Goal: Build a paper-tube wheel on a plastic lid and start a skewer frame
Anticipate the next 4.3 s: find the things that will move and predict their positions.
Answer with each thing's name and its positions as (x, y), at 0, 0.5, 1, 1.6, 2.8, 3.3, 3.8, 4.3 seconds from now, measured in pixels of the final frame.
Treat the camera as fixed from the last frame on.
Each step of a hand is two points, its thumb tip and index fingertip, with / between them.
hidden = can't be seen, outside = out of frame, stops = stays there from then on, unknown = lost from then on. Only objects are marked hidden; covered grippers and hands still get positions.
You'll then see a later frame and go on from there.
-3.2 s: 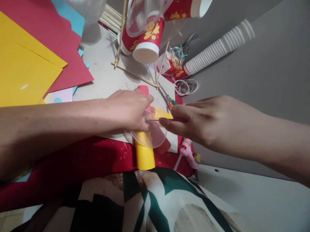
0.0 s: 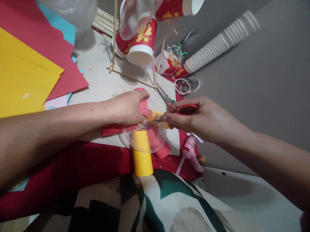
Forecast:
red-handled scissors: (173, 113) (156, 125) (171, 115) (151, 126) (166, 127) (170, 117) (153, 125) (165, 119)
right hand: (158, 118)/(167, 125) (164, 132)/(164, 138) (156, 117)/(169, 125) (161, 132)/(161, 137) (159, 129)/(160, 133) (156, 120)/(168, 124) (161, 126)/(160, 131) (160, 121)/(170, 125)

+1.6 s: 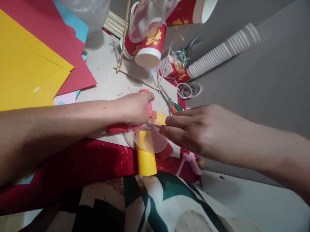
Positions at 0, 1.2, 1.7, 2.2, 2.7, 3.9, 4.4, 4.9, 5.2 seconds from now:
red-handled scissors: (157, 126) (173, 128) (177, 118) (159, 125) (171, 120) (172, 117) (159, 125) (175, 120) (175, 114)
right hand: (167, 132)/(166, 137) (166, 129)/(166, 133) (162, 120)/(174, 125) (168, 126)/(165, 131) (166, 121)/(175, 126) (162, 118)/(172, 121) (165, 128)/(162, 130) (164, 121)/(170, 127) (160, 116)/(173, 120)

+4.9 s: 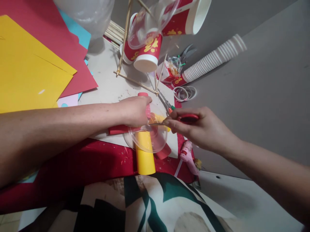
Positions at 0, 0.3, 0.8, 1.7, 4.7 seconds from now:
red-handled scissors: (172, 121) (172, 115) (156, 126) (171, 114) hidden
left hand: (147, 123)/(150, 105) (149, 122)/(150, 105) (149, 120)/(150, 102) (154, 120)/(154, 106) unknown
right hand: (162, 122)/(168, 127) (158, 117)/(171, 121) (161, 127)/(162, 132) (166, 118)/(168, 125) unknown

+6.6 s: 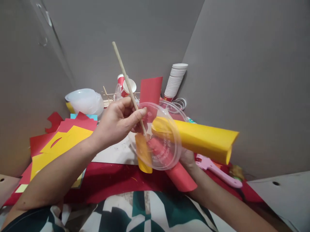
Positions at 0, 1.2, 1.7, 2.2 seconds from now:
clear plastic lid wheel with red and yellow paper tubes: (154, 137) hidden hidden (166, 146)
wooden skewer: (130, 89) (145, 93) (108, 169) (119, 160)
left hand: (155, 111)/(142, 116) (170, 120)/(160, 119) (147, 149)/(156, 147) (120, 143)/(124, 126)

